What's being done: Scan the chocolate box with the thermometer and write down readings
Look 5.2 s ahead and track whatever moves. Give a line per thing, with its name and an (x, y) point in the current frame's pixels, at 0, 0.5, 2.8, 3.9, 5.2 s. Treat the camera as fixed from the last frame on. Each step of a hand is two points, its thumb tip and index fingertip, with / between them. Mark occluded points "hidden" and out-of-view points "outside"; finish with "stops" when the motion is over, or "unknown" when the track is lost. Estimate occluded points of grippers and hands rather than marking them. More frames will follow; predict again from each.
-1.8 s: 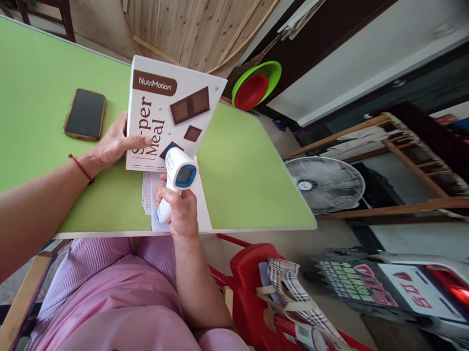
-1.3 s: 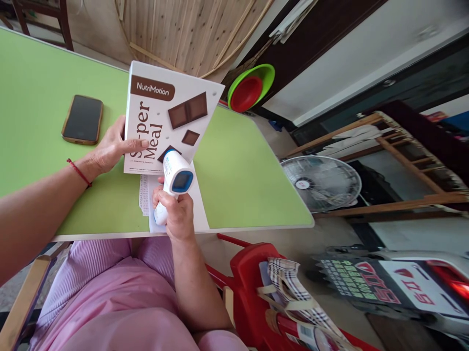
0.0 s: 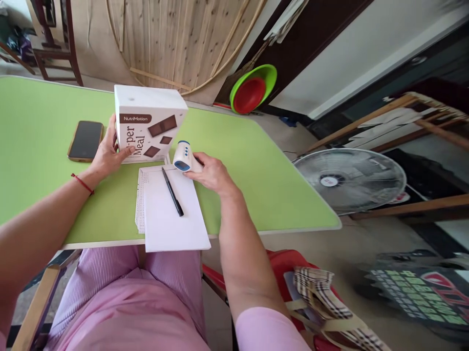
white chocolate meal box: (149, 124) (153, 125) (163, 128) stops
white and blue infrared thermometer: (186, 159) (186, 172) stops
black pen: (172, 192) (172, 192) (182, 182) stops
left hand: (138, 151)/(128, 120) (141, 150)/(124, 121) (151, 177)/(134, 129) (148, 182)/(134, 134) (146, 182)/(129, 134)
right hand: (184, 175)/(185, 160) (191, 183)/(184, 167) (164, 169)/(155, 175) (152, 186)/(154, 187) (153, 186)/(156, 188)

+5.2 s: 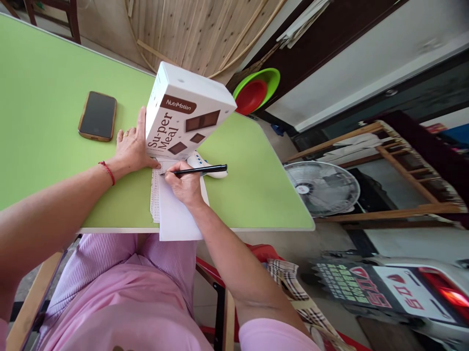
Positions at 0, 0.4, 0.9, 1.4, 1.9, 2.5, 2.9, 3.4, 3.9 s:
black pen: (194, 171) (196, 170) (197, 171) (197, 170) (204, 171) (199, 170) stops

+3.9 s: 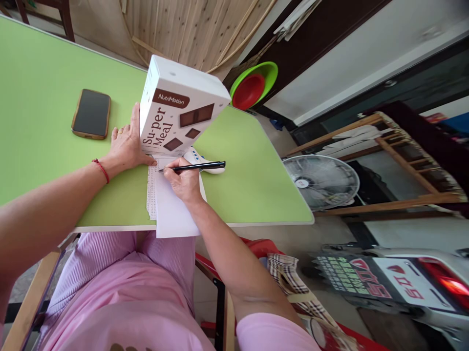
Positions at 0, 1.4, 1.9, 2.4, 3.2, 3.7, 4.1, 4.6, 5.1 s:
white chocolate meal box: (181, 106) (175, 107) (180, 112) (189, 127) (188, 127) (188, 125) (190, 126) (195, 122) (178, 92)
white and blue infrared thermometer: (199, 159) (199, 159) (233, 179) (193, 182) (190, 181) (188, 181) (187, 182) (194, 182) (225, 146)
black pen: (193, 167) (167, 177) stops
left hand: (153, 165)/(134, 104) (160, 141)/(147, 112) (169, 142)/(155, 122) (172, 159)/(160, 134) (170, 159)/(163, 132) (172, 159)/(164, 133) (172, 161)/(167, 138) (169, 157)/(165, 130) (159, 141)/(146, 102)
right hand: (165, 168)/(167, 171) (206, 170)/(201, 151) (217, 190)/(212, 181) (183, 191)/(175, 190) (182, 190)/(175, 187) (178, 190)/(174, 190) (174, 191)/(175, 190) (181, 194)/(186, 192) (210, 166)/(218, 152)

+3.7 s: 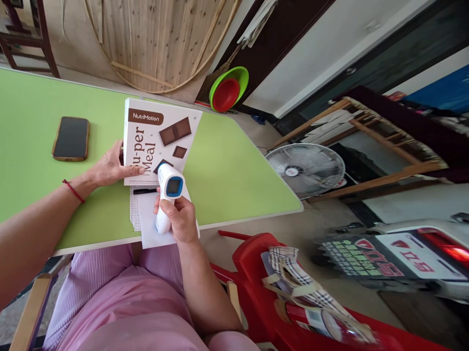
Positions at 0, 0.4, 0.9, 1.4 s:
white chocolate meal box: (160, 141) (161, 142) (164, 138) (145, 115)
white and blue infrared thermometer: (169, 191) (167, 192) (172, 192) (197, 155)
left hand: (148, 173)/(141, 150) (149, 175)/(144, 154) (146, 172)/(141, 148) (135, 159)/(120, 126)
right hand: (158, 201)/(157, 201) (154, 203)/(158, 201) (159, 205)/(167, 202) (186, 174)/(193, 161)

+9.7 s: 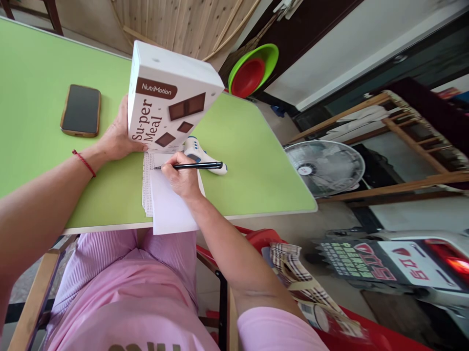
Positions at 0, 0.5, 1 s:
black pen: (190, 166) (199, 167) (188, 178)
right hand: (163, 165)/(169, 169) (172, 156)/(174, 159) (194, 165)/(182, 157)

